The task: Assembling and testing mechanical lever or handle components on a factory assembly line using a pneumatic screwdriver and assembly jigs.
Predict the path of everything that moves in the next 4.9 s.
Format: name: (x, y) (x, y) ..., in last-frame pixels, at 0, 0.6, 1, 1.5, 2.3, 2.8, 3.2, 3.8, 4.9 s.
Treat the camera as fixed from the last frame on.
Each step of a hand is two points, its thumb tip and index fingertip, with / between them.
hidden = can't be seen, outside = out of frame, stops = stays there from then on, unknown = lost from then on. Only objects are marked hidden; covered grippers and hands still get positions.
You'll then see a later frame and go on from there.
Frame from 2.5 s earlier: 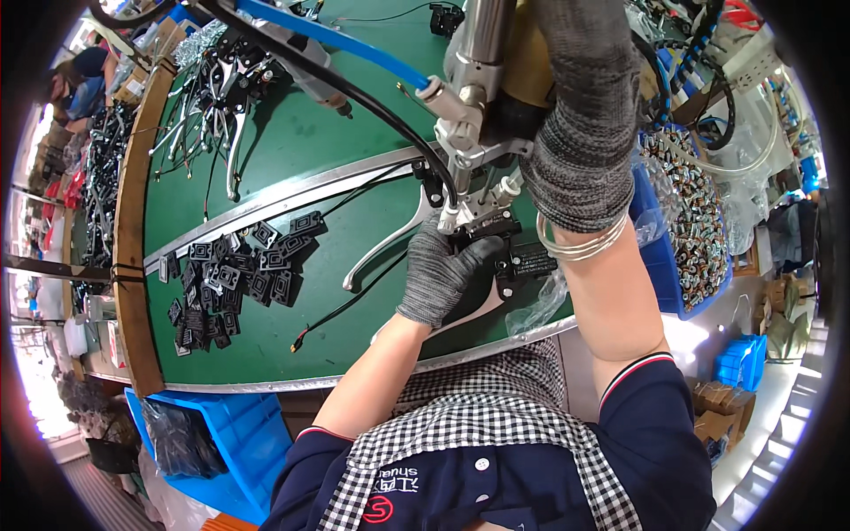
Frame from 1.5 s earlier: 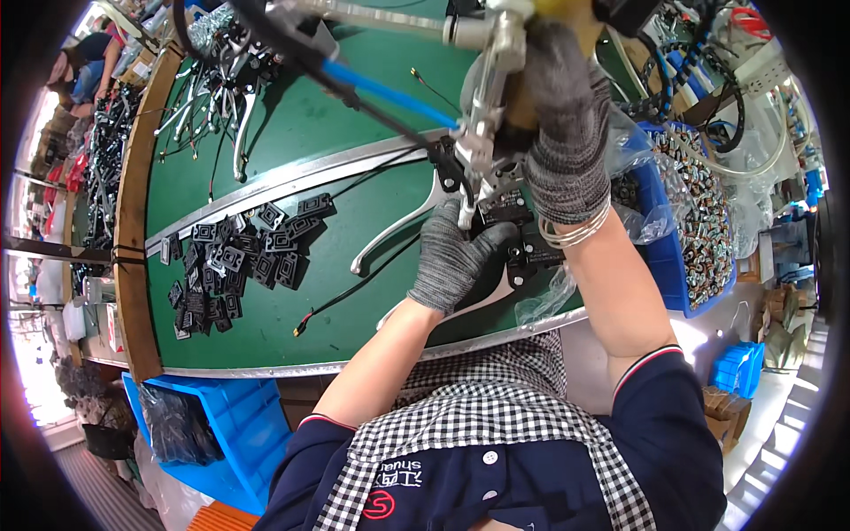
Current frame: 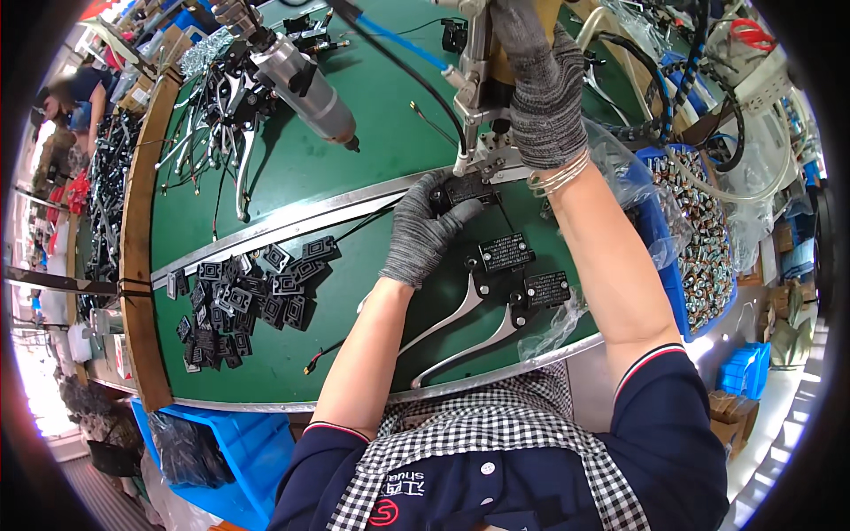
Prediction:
yellow pneumatic screwdriver: (509, 53) (459, 40) (456, 57) (470, 51) outside stops
brake lever with black reservoir: (454, 199) (461, 195) (463, 196) (462, 193) (414, 228) (431, 222) (440, 217) (426, 224) (386, 243)
brake lever with black reservoir: (494, 260) (494, 260) (494, 260) (494, 260) (494, 260) (494, 260) (489, 247) (506, 246) (453, 252)
brake lever with black reservoir: (535, 297) (535, 297) (535, 297) (535, 297) (535, 297) (535, 297) (522, 279) (522, 272) (475, 273)
left hand: (480, 208)/(458, 177) (481, 212)/(463, 179) (486, 211)/(469, 179) (481, 211)/(460, 176) (433, 247)/(411, 210) (442, 267)/(417, 232) (483, 321)/(440, 255) (468, 343)/(461, 294) (439, 334)/(425, 291)
right hand: outside outside (480, 16)/(445, 4) (489, 26)/(455, 8) (340, 94)/(373, 15) (548, 302)/(567, 246) (514, 299)/(541, 253) (697, 212)/(697, 197) (617, 314)/(624, 304)

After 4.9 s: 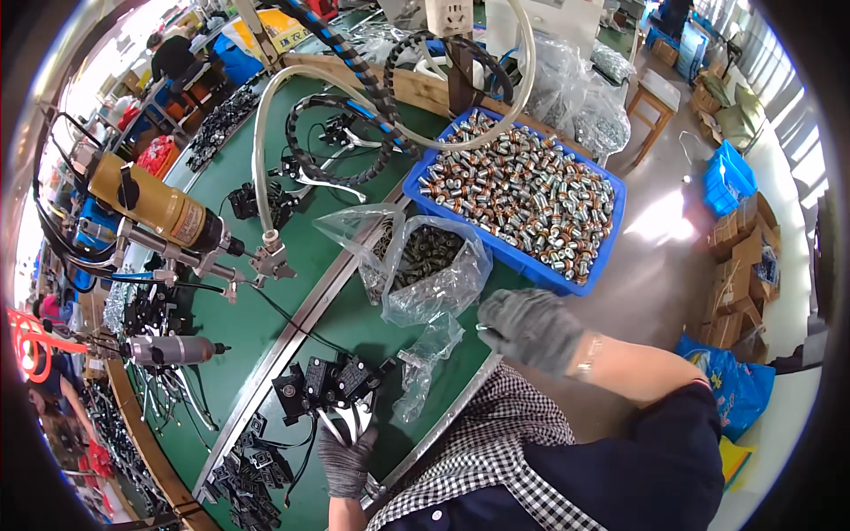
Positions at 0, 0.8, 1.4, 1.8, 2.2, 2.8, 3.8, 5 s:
brake lever with black reservoir: (296, 396) (299, 398) (297, 397) (296, 398) (295, 402) (283, 411) (274, 441) (249, 458)
brake lever with black reservoir: (323, 384) (325, 385) (324, 385) (322, 385) (323, 386) (305, 396) (283, 430) (269, 437)
brake lever with black reservoir: (355, 382) (357, 384) (356, 384) (354, 385) (355, 387) (340, 390) (322, 422) (324, 429)
banjo bolt with copper washers: hidden hidden hidden hidden hidden (476, 322) (343, 395) (361, 380)
left hand: (375, 432)/(346, 409) (378, 435)/(348, 411) (377, 433)/(350, 411) (375, 432)/(349, 412) (379, 434)/(349, 415) (374, 437)/(345, 417) (368, 461)/(346, 453) (353, 454)/(313, 447)
right hand: (485, 332)/(489, 316) (502, 215)/(501, 202) (486, 314)/(485, 303) (502, 197)/(484, 183) (459, 177)/(453, 177) (474, 293)/(468, 303) (352, 398)/(337, 384) (356, 378)/(378, 377)

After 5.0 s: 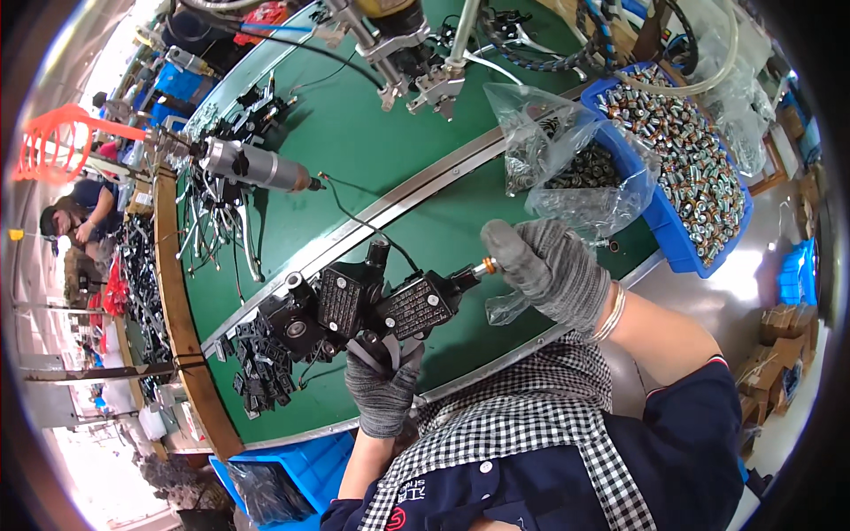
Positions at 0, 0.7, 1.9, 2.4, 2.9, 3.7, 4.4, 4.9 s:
brake lever with black reservoir: (297, 323) (323, 279) (342, 314) (348, 307) (350, 309) (361, 302) (379, 296) (392, 293)
brake lever with black reservoir: (345, 301) (372, 269) (404, 322) (407, 318) (410, 321) (417, 324) (433, 313) (457, 308)
brake lever with black reservoir: (413, 311) (427, 285) (468, 356) (462, 358) (468, 364) (476, 356) (486, 345) (515, 342)
banjo bolt with copper washers: (486, 267) (503, 256) (554, 343) (558, 360) (558, 365) (550, 354) (558, 348) (583, 336)
banjo bolt with copper washers: hidden hidden (461, 280) (469, 278) (481, 282) (489, 283) (500, 272) (526, 262)
left hand: (420, 351)/(378, 329) (439, 333)/(397, 297) (451, 384)/(426, 339) (454, 390)/(436, 342) (454, 388)/(437, 348) (451, 372)/(436, 329) (464, 372)/(444, 327) (466, 371)/(447, 328)
right hand: (487, 262)/(502, 271) (678, 126)/(681, 121) (484, 290)/(462, 260) (495, 288)/(467, 263) (498, 294)/(485, 261) (510, 278)/(524, 280) (612, 136)/(601, 122) (517, 239)/(506, 213)

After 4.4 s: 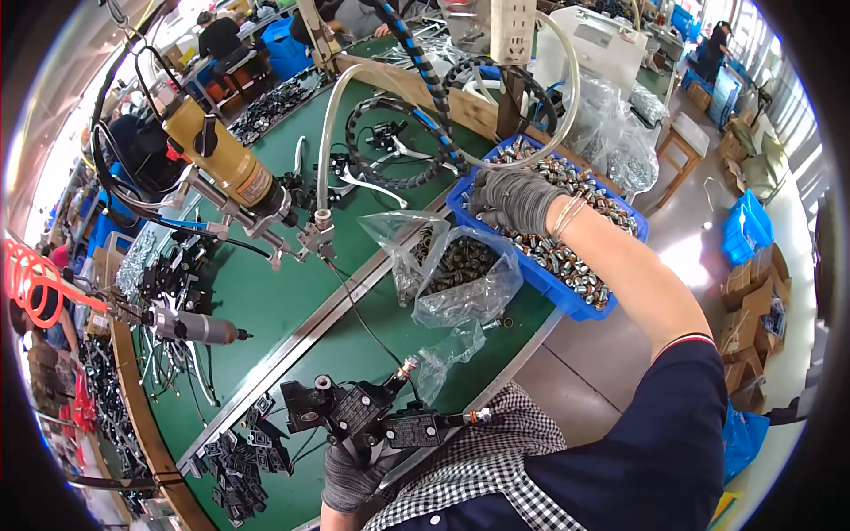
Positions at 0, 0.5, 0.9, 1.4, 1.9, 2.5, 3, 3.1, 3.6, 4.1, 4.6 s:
brake lever with black reservoir: (311, 406) (324, 402) (332, 414) (343, 412) (353, 405) (344, 405) (338, 425) (335, 434) (339, 464) (197, 452) (102, 348)
brake lever with black reservoir: (359, 413) (381, 405) (393, 417) (401, 416) (410, 410) (393, 408) (399, 413) (397, 418) (377, 430) (224, 429) (112, 335)
brake lever with black reservoir: (412, 430) (438, 422) (442, 432) (444, 432) (455, 430) (441, 432) (436, 419) (436, 422) (405, 432) (267, 431) (120, 321)
banjo bolt with copper washers: (478, 417) (497, 402) (495, 417) (490, 423) (498, 422) (498, 426) (471, 403) (472, 401) (382, 403) (299, 396) hidden
banjo bolt with copper washers: (408, 368) (429, 354) hidden hidden hidden (438, 374) hidden hidden hidden (231, 381) hidden
banjo bolt with copper washers: hidden (368, 353) (356, 370) (342, 389) (356, 388) (342, 385) (344, 381) (338, 392) (382, 393) (187, 400) hidden
left hand: (399, 455)/(371, 422) (402, 454)/(377, 423) (405, 468)/(378, 448) (403, 469)/(375, 445) (405, 469)/(374, 452) (409, 473)/(387, 448) (400, 467)/(368, 444) (397, 468)/(367, 447) (371, 476)/(356, 450) (270, 472)/(251, 462) (131, 344)/(127, 353)
right hand: (486, 219)/(474, 210) (382, 352)/(369, 335) (347, 399)/(318, 394) (350, 404)/(341, 383) (354, 395)/(367, 366) (324, 380)/(358, 371) (329, 404)/(333, 390) (328, 414)/(325, 397) (332, 441)/(308, 424) (375, 363)/(353, 340) (433, 416)/(424, 412)

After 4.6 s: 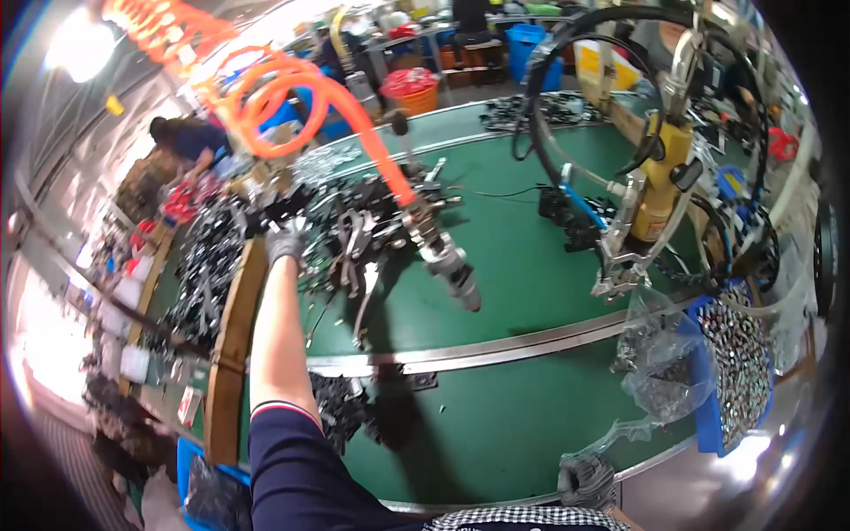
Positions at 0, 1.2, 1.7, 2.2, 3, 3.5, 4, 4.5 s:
brake lever with open reservoir: hidden (581, 229) (564, 238) (497, 294) (471, 305) (456, 294) (515, 283) (503, 373)
brake lever with open reservoir: hidden hidden hidden (514, 306) (496, 311) (507, 296) (526, 386) (514, 404)
brake lever with open reservoir: hidden hidden (589, 244) (536, 296) (520, 298) (524, 287) (572, 359) (557, 378)
left hand: (300, 230)/(287, 234) (584, 203)/(584, 184) (599, 223)/(583, 210) (537, 263)/(517, 258) (467, 266)/(456, 266) (438, 287)/(448, 284) (500, 316)/(495, 323) (479, 412)/(478, 407)
right hand: (565, 473)/(566, 466) (580, 468)/(591, 458) (582, 464)/(596, 455) (591, 463)/(597, 455) (550, 310)/(554, 284) (523, 328)/(536, 326) (538, 436)/(551, 409) (565, 362)/(584, 322)

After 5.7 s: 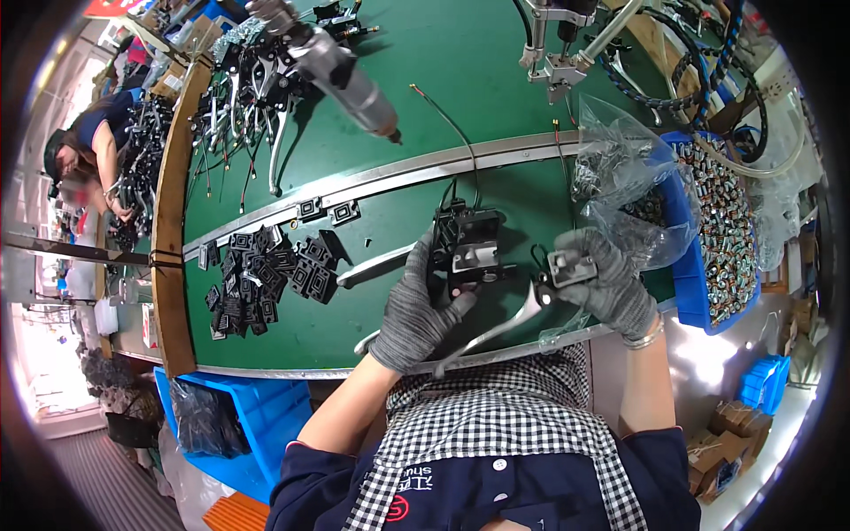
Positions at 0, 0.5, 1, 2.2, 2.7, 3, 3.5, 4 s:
brake lever with open reservoir: (465, 230) (462, 216) (469, 200) (417, 243) (417, 243) (417, 243) hidden hidden
brake lever with open reservoir: (467, 264) (496, 246) (494, 243) (492, 273) stops
brake lever with open reservoir: (562, 275) (523, 295) (528, 315) stops
black rectangular reservoir cap: hidden hidden hidden hidden hidden (359, 237) (351, 267) (355, 236)
left hand: (471, 299)/(430, 233) (411, 252)/(405, 225) (434, 256)/(428, 245) (353, 294)/(340, 280) (258, 289)/(236, 287) (281, 303)/(253, 294) (273, 312)/(257, 287) (254, 302)/(259, 285)
right hand: (555, 295)/(559, 243) (535, 294)/(537, 252) (509, 263)/(498, 218) (404, 256)/(385, 218) (358, 252)/(340, 232) (366, 235)/(344, 225) (355, 248)/(345, 241) (363, 235)/(366, 222)

